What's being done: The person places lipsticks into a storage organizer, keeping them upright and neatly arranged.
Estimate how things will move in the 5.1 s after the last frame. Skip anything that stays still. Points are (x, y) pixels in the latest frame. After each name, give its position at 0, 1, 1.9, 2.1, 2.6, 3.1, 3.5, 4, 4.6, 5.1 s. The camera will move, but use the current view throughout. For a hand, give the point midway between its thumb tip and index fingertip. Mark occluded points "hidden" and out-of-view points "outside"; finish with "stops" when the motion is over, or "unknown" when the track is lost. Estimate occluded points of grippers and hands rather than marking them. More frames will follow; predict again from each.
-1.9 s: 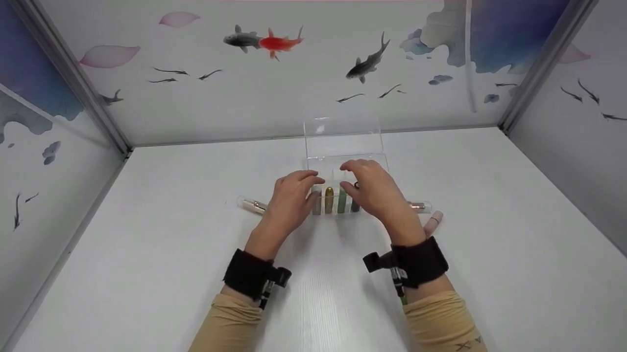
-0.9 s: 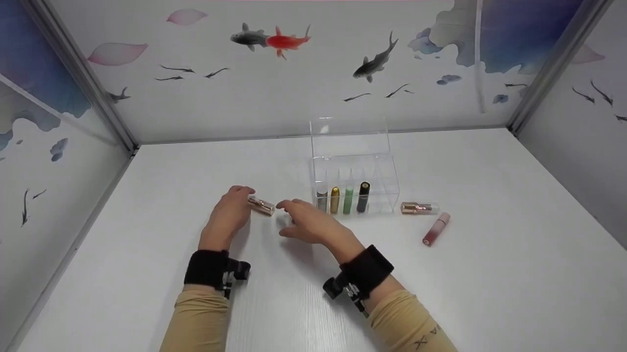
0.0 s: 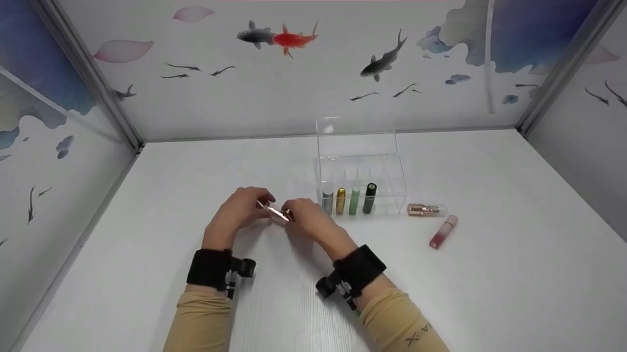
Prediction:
rose-gold lipstick with clear cap: (274, 211) (315, 179) (358, 175) (367, 174) (379, 174) (383, 180) (384, 189) (383, 196) stops
left hand: (278, 209) (311, 179) (360, 166) (367, 166) (376, 170) (384, 177) (385, 184) (385, 190) (384, 195) (384, 198)
right hand: (290, 218) (328, 182) (362, 181) (368, 175) (378, 171) (383, 172) (383, 179) (384, 185) stops

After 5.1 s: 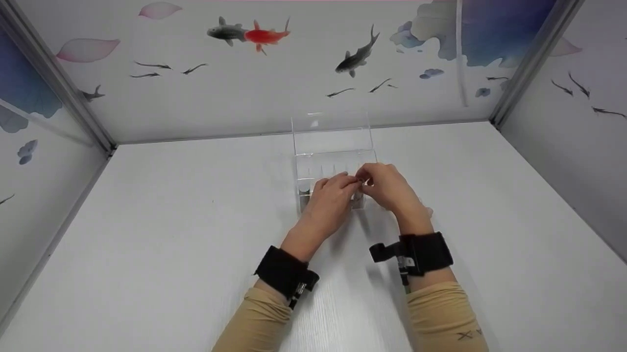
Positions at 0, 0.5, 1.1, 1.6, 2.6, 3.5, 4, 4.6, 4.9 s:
rose-gold lipstick with clear cap: (399, 207) (399, 207) (399, 207) (399, 207) (411, 202) (429, 164) (408, 157) (397, 163) (392, 168)
left hand: (359, 192) (360, 193) (371, 193) (391, 212) (399, 219) (398, 182) (384, 171) (380, 168) (379, 168)
right hand: (361, 184) (363, 183) (394, 178) (407, 197) (410, 208) (405, 169) (388, 159) (383, 157) (381, 161)

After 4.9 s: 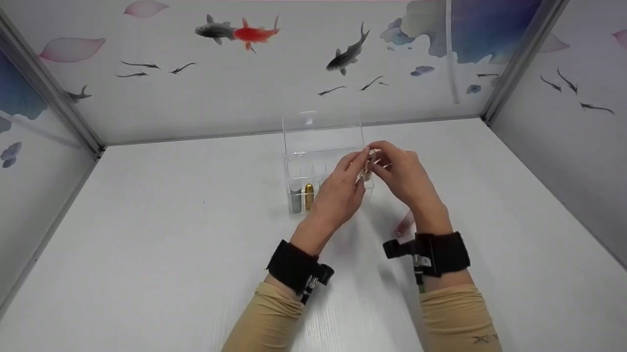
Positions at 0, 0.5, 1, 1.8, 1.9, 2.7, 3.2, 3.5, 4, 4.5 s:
rose-gold lipstick with clear cap: (368, 167) (367, 174) (366, 181) (366, 188) stops
pink lip gloss tube: (405, 224) (405, 224) (405, 224) (405, 224) (405, 224) (405, 224) (405, 224) (405, 224) (405, 224) (432, 232)
left hand: (370, 166) (369, 174) (367, 180) (369, 184) (369, 185) (370, 188) (371, 189) (374, 189) (401, 218) (417, 239)
right hand: (372, 159) (371, 165) (370, 170) (369, 179) (370, 178) (370, 182) (371, 181) (378, 181) (413, 187) (425, 207)

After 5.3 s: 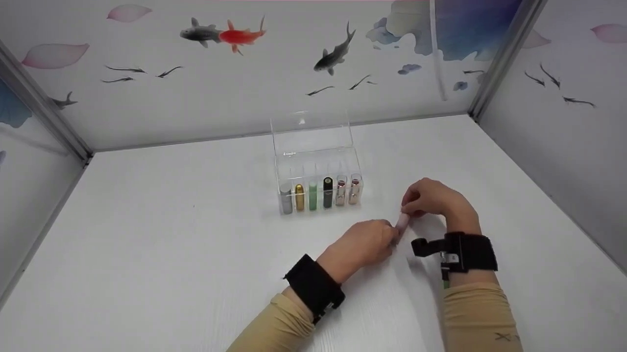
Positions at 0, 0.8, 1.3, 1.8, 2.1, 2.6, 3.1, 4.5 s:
pink lip gloss tube: (400, 228) (373, 194) (349, 171) (320, 158) (298, 155) (273, 155) (275, 169) (277, 177)
left hand: (395, 244) (378, 193) (359, 171) (338, 159) (323, 158) (297, 157) (291, 166) (293, 176)
right hand: (407, 210) (383, 185) (361, 166) (342, 157) (324, 159) (302, 165) (296, 174) (296, 187)

